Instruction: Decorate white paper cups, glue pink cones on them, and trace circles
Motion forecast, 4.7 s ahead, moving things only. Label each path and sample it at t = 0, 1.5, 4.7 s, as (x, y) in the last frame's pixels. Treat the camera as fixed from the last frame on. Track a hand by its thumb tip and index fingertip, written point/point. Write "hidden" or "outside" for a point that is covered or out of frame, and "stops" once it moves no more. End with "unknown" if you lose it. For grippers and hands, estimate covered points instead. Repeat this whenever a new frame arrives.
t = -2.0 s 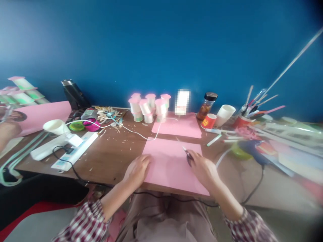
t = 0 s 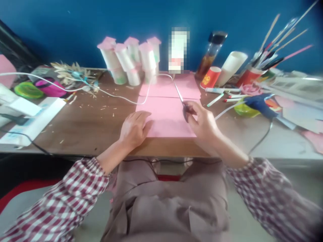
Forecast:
black-handled scissors: (183, 103) (175, 109) (176, 108)
left hand: (151, 122)/(152, 115) (147, 121)/(149, 117) (114, 145)/(117, 119)
right hand: (188, 115)/(183, 104) (183, 113)/(179, 113) unknown

